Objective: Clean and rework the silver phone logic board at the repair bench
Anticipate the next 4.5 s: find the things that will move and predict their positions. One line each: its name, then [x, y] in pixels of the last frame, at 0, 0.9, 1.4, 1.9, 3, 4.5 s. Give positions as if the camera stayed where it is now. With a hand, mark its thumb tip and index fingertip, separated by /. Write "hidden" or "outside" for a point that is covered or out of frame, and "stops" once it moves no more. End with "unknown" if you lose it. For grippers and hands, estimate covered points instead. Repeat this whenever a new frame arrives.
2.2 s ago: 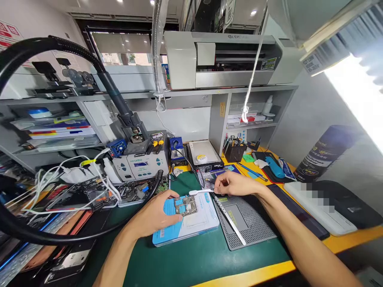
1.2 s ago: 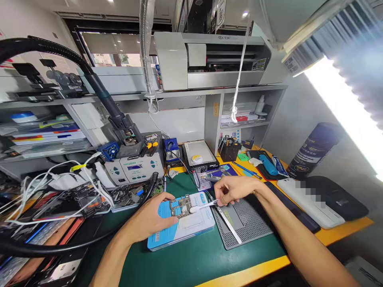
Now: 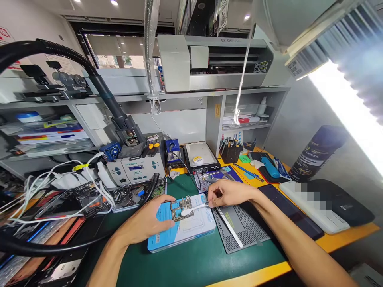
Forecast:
white cleaning brush: [197, 207] [190, 213] [188, 211] [189, 209] [187, 202] [186, 198]
left hand: [172, 222]/[175, 202] [170, 222]/[176, 201] [172, 220]/[177, 202] [169, 216]/[176, 202] [168, 216]/[176, 201] [167, 210]/[174, 200]
right hand: [211, 206]/[214, 207] [205, 212]/[205, 211] [203, 211]/[201, 210] [203, 210]/[200, 208] [200, 201]/[200, 203] [199, 196]/[197, 198]

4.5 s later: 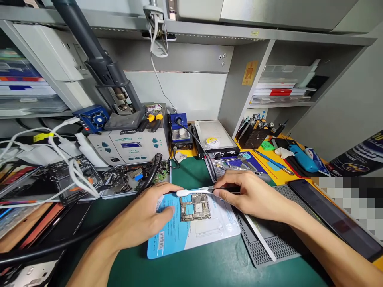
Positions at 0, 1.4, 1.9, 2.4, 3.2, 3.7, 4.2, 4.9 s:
silver phone logic board: [195, 207] [205, 208] [203, 207] [204, 207] [204, 181] [202, 178] [201, 177] [209, 223]
white cleaning brush: [199, 191] [220, 185] [218, 186] [214, 190] [218, 170] [222, 163] [225, 159] [226, 169]
left hand: [174, 206]/[183, 191] [195, 216]/[192, 194] [194, 220]/[192, 190] [196, 216]/[191, 192] [193, 196]/[195, 191] [202, 182]/[198, 169] [202, 173]/[197, 170] [198, 241]/[200, 214]
right hand: [219, 191]/[215, 192] [239, 186]/[238, 190] [238, 186]/[236, 190] [235, 189]/[233, 192] [238, 175]/[237, 178] [242, 170]/[241, 174] [246, 168]/[242, 170] [247, 175]/[244, 178]

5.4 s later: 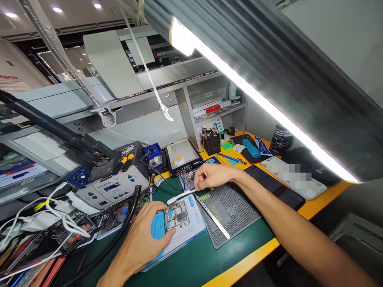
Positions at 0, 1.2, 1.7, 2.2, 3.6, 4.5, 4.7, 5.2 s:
white cleaning brush: [184, 195] [177, 208] [179, 202] [179, 202] [186, 198] [178, 202] [181, 201] [186, 197]
left hand: [168, 226]/[166, 209] [167, 234]/[165, 215] unknown
right hand: [201, 189]/[198, 191] [193, 201]/[191, 201] [195, 199]/[191, 198] [192, 195]/[193, 197] [202, 193]/[200, 197] [194, 199]/[192, 201] [197, 197]/[196, 198] [202, 193]/[200, 195]

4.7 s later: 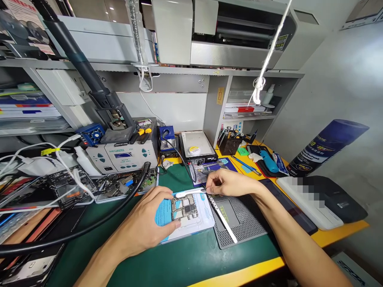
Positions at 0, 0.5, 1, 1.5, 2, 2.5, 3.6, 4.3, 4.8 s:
white cleaning brush: [193, 191] [199, 189] [190, 192] [203, 188] [193, 191] [195, 190] [198, 190] [187, 199] [186, 210]
right hand: [212, 193]/[210, 194] [218, 190]/[215, 192] [207, 194]/[204, 194] [218, 188]/[217, 190] [209, 192]/[208, 193] [210, 192]/[210, 192] [212, 191]/[212, 192] [203, 199]/[200, 198] [205, 207]/[201, 206]

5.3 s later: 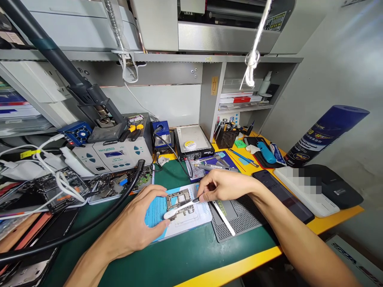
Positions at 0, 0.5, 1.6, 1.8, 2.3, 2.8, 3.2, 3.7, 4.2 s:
white cleaning brush: [183, 207] [185, 207] [196, 206] [200, 198] [191, 203] [196, 204] [195, 197] [200, 195] [204, 194]
right hand: [203, 202]/[200, 202] [204, 203]/[205, 204] [215, 201]/[214, 200] [219, 193]/[218, 194] [210, 199]/[209, 198] [214, 200]/[212, 199] [213, 193]/[212, 194] [216, 191]/[215, 191] [220, 189]/[220, 190]

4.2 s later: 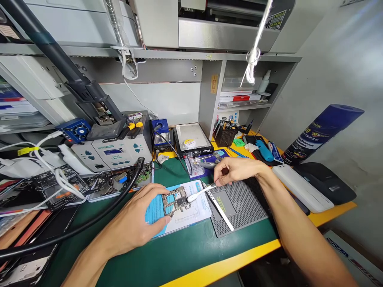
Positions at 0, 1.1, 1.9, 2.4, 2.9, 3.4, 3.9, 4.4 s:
white cleaning brush: [203, 191] [197, 196] [190, 190] [190, 188] [188, 185] [194, 181] [197, 185] [201, 196]
right hand: [220, 185]/[219, 187] [214, 192]/[213, 191] [207, 188]/[208, 188] [206, 186]/[207, 186] [204, 183]/[204, 185] [210, 179]/[209, 181] [213, 183]/[212, 183] [218, 192]/[216, 191]

